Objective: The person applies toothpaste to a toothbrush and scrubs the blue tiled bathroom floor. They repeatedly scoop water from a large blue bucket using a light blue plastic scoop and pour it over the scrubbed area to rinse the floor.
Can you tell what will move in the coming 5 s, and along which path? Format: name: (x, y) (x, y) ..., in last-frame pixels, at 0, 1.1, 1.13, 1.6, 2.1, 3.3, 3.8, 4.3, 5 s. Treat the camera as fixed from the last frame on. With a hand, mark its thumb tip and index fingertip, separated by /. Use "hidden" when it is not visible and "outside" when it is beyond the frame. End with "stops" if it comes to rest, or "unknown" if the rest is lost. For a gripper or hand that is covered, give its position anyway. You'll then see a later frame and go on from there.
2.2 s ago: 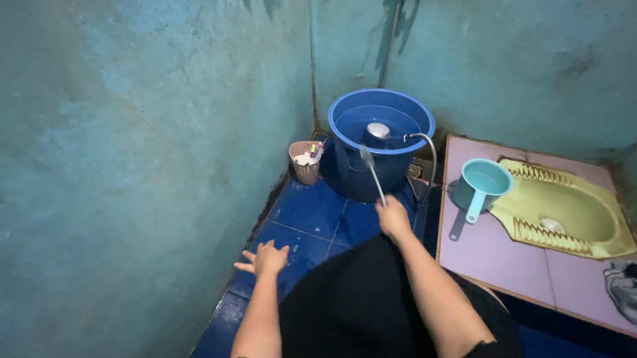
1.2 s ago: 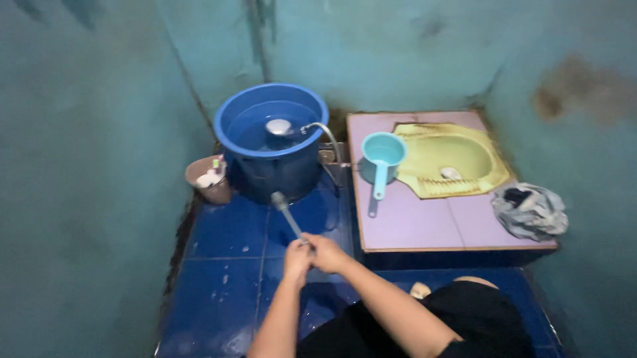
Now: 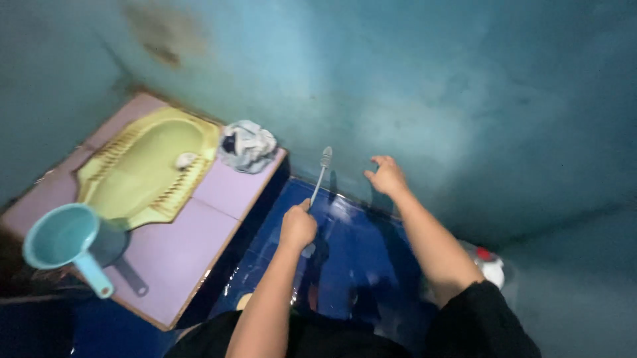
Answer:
long-handled grey scrub brush: (317, 187) (376, 231) (376, 231) (370, 233) (355, 223) outside outside outside outside
printed foil sachet: hidden (447, 267) (447, 267) (445, 266) hidden outside outside outside outside
clear plastic bottle with red cap: (478, 259) (471, 288) (470, 295) (501, 313) (501, 313) hidden hidden hidden hidden
left hand: (308, 215)/(310, 201) (354, 248)/(364, 238) (354, 249)/(364, 239) (348, 251)/(359, 241) (337, 245)/(348, 231) outside outside outside outside
right hand: (366, 173)/(371, 160) (486, 272)/(484, 271) (486, 276)/(486, 274) (445, 284)/(440, 274) (439, 272)/(444, 274) outside outside outside outside

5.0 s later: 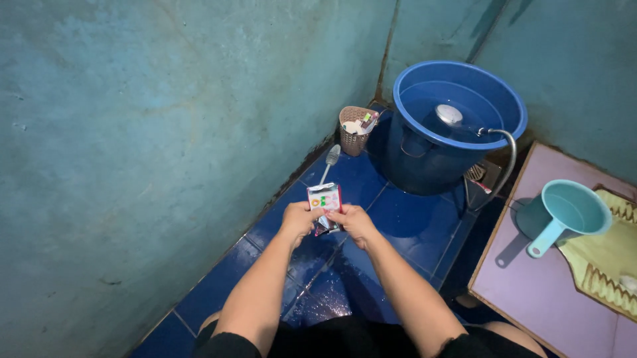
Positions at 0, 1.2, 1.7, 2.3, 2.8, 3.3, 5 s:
long-handled grey scrub brush: (324, 176) (330, 190) (318, 189) (309, 196) (312, 198) (316, 199) (328, 194)
printed foil sachet: (324, 204) (324, 218) (332, 224) (354, 226) (362, 226) (367, 230) (529, 279)
right hand: (326, 215)/(327, 212) (322, 210)/(324, 209) (329, 209)/(329, 210) (347, 222)/(352, 221) (355, 222)/(360, 224) (359, 220)/(365, 223) (528, 288)/(561, 293)

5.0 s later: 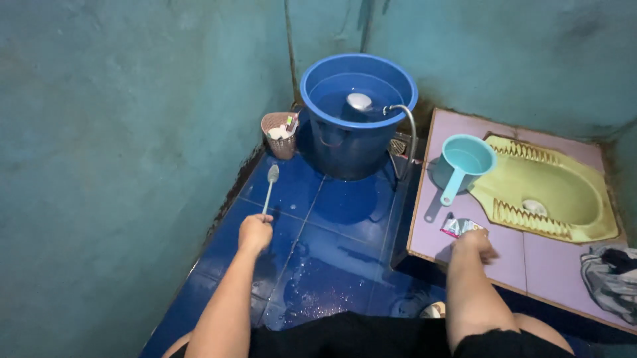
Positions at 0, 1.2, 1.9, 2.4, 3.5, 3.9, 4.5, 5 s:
long-handled grey scrub brush: (267, 203) (279, 185) (263, 183) (255, 187) (239, 221) (284, 230) (302, 224) (294, 217)
light blue plastic scoop: (467, 159) (420, 93) (346, 99) (338, 101) (245, 234) (226, 243) stops
left hand: (265, 225)/(272, 221) (277, 208)/(284, 203) (262, 200)/(268, 196) (257, 202)/(261, 196) (245, 238)/(247, 230) (282, 253)/(280, 241) (313, 223)/(313, 221) (298, 219)/(299, 218)
right hand: (464, 235)/(489, 232) (384, 144)/(389, 144) (366, 112)/(367, 115) (364, 121)/(373, 121) (268, 272)/(270, 269) (280, 244)/(276, 246) (311, 219)/(309, 215) (406, 159)/(407, 158)

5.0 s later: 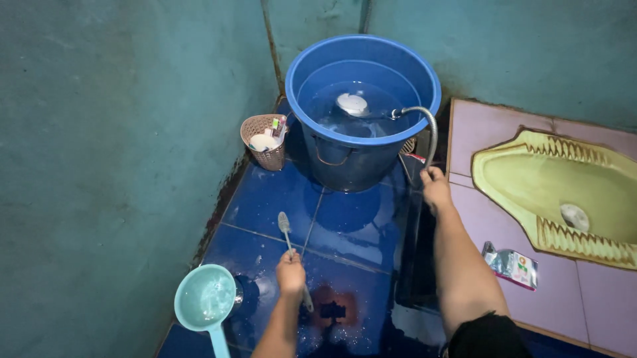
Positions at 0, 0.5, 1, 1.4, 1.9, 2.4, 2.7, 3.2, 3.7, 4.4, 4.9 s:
long-handled grey scrub brush: (291, 250) (281, 248) (278, 246) (278, 249) (264, 252) (276, 238) (275, 243) (277, 241) (308, 254) (322, 277) (314, 265)
chrome shower head with hose: (353, 104) (359, 102) (352, 102) (346, 105) (345, 105) (348, 126) (361, 133) (378, 130) stops
left hand: (296, 253)/(297, 249) (288, 254)/(289, 249) (285, 248)/(284, 244) (283, 252)/(282, 248) (269, 256)/(268, 252) (282, 243)/(281, 238) (281, 246)/(279, 241) (284, 246)/(282, 239) (302, 258)/(297, 253) (280, 258)/(268, 255) (236, 325)/(187, 343)
right hand: (422, 171)/(423, 169) (483, 142)/(480, 142) (476, 109)/(479, 109) (457, 132)/(450, 143) (477, 108)/(478, 107) (291, 139)/(275, 142) (304, 128)/(299, 125) (324, 162)/(327, 141) (306, 273)/(300, 270) (320, 289)/(320, 288) (313, 283)/(314, 278)

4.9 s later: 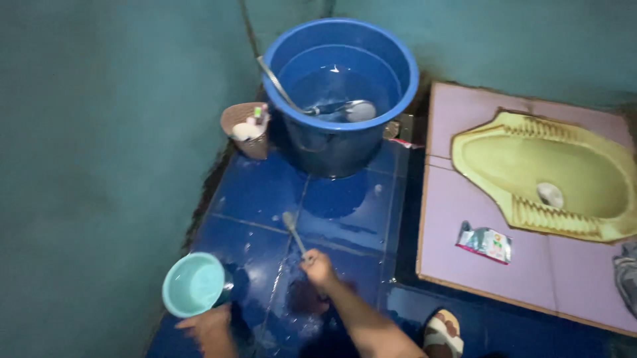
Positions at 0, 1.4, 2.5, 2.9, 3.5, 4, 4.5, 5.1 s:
long-handled grey scrub brush: (302, 247) (322, 224) (343, 279) (343, 290) (340, 253) (327, 245) (323, 240) (299, 242)
light blue plastic scoop: (194, 286) (242, 246) (190, 299) (190, 299) (191, 296) (193, 286) stops
left hand: (225, 306)/(177, 325) (262, 277)/(262, 279) (247, 312)/(226, 295) (228, 337)/(209, 320) (225, 338)/(206, 310) (228, 330)/(207, 302) (232, 328)/(210, 300) (226, 333)/(206, 299)
right hand: (301, 264)/(302, 259) (328, 240)/(323, 235) (347, 288)/(348, 290) (360, 303)/(345, 293) (348, 270)/(349, 273) (338, 270)/(333, 254) (332, 264)/(329, 254) (319, 261)/(310, 252)

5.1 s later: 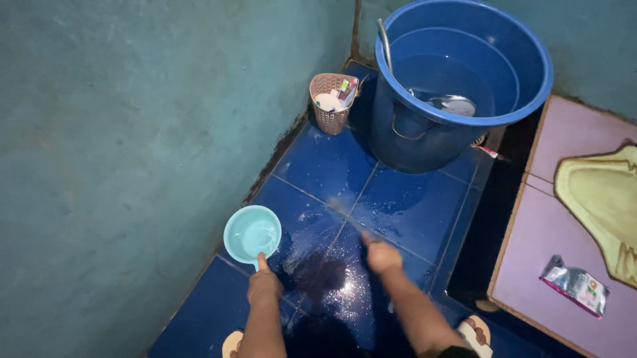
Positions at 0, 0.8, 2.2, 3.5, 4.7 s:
long-handled grey scrub brush: (356, 225) (420, 231) (348, 228) (316, 221) (315, 175)
light blue plastic scoop: (253, 236) (255, 235) (253, 231) (254, 220) (257, 220)
left hand: (272, 290)/(259, 253) (273, 286)/(260, 252) (276, 276)/(263, 248) (270, 251)/(271, 235) (275, 244)/(275, 235)
right hand: (373, 249)/(364, 237) (418, 249)/(416, 250) (367, 255)/(357, 237) (338, 243)/(330, 229) (319, 192)/(316, 181)

